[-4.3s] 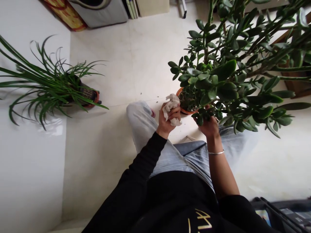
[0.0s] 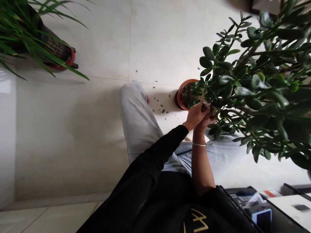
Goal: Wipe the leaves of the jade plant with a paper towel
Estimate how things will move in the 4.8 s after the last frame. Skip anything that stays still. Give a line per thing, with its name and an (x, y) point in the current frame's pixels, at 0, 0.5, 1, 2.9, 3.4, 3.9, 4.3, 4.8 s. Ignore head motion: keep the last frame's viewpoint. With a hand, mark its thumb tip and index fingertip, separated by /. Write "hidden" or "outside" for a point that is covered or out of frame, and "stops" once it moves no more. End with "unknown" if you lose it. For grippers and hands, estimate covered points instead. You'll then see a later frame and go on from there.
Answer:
white paper towel: (208, 108) (206, 109) (197, 108) (207, 106) (198, 114) (204, 112) (208, 106) (208, 108)
left hand: (207, 109)/(207, 108) (201, 109)/(202, 112) (193, 105)/(195, 105) (207, 105)/(210, 102) (203, 100)/(206, 101) (202, 101)/(207, 100) (205, 102)/(209, 101) (208, 102)/(210, 101)

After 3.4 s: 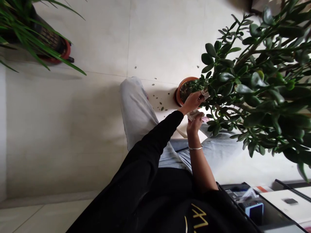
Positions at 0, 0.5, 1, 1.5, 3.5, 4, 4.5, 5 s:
white paper towel: (197, 111) (203, 109) (207, 104) (207, 105) (198, 115) (194, 115) (195, 115) (195, 113)
left hand: (202, 98)/(205, 99) (201, 99)/(206, 98) (204, 100)/(208, 98) (207, 100)/(209, 99) (201, 98)/(204, 92) stops
right hand: (200, 114)/(199, 111) (209, 112)/(209, 111) (208, 106)/(211, 104) unknown

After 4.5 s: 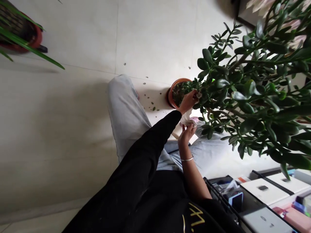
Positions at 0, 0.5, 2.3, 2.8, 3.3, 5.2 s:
white paper towel: (188, 118) (188, 115) (204, 101) (199, 100) (198, 104) (193, 105)
left hand: (196, 100)/(199, 97) (193, 97)/(198, 95) (202, 100)/(209, 96) (197, 98)/(202, 96) (194, 100)/(201, 96) (200, 93)/(205, 91)

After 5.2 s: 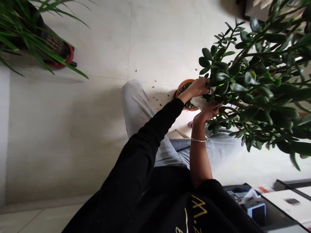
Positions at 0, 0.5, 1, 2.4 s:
white paper towel: (199, 102) (199, 102) (203, 103) (206, 101)
left hand: (206, 90)/(210, 88) (208, 87)/(206, 90) (199, 99)/(200, 99) (203, 98)/(206, 96)

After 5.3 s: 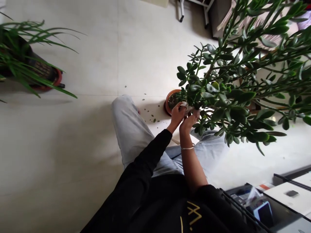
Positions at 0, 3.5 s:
white paper towel: (188, 109) (216, 120)
left hand: (185, 106)/(187, 106) (213, 113)/(205, 106)

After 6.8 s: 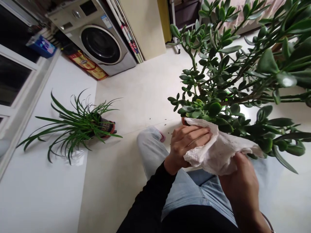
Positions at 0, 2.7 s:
white paper towel: (219, 148) (231, 143)
left hand: (205, 151)/(211, 134) (236, 171)/(229, 126)
right hand: (218, 161)/(222, 154) (227, 151)/(215, 157)

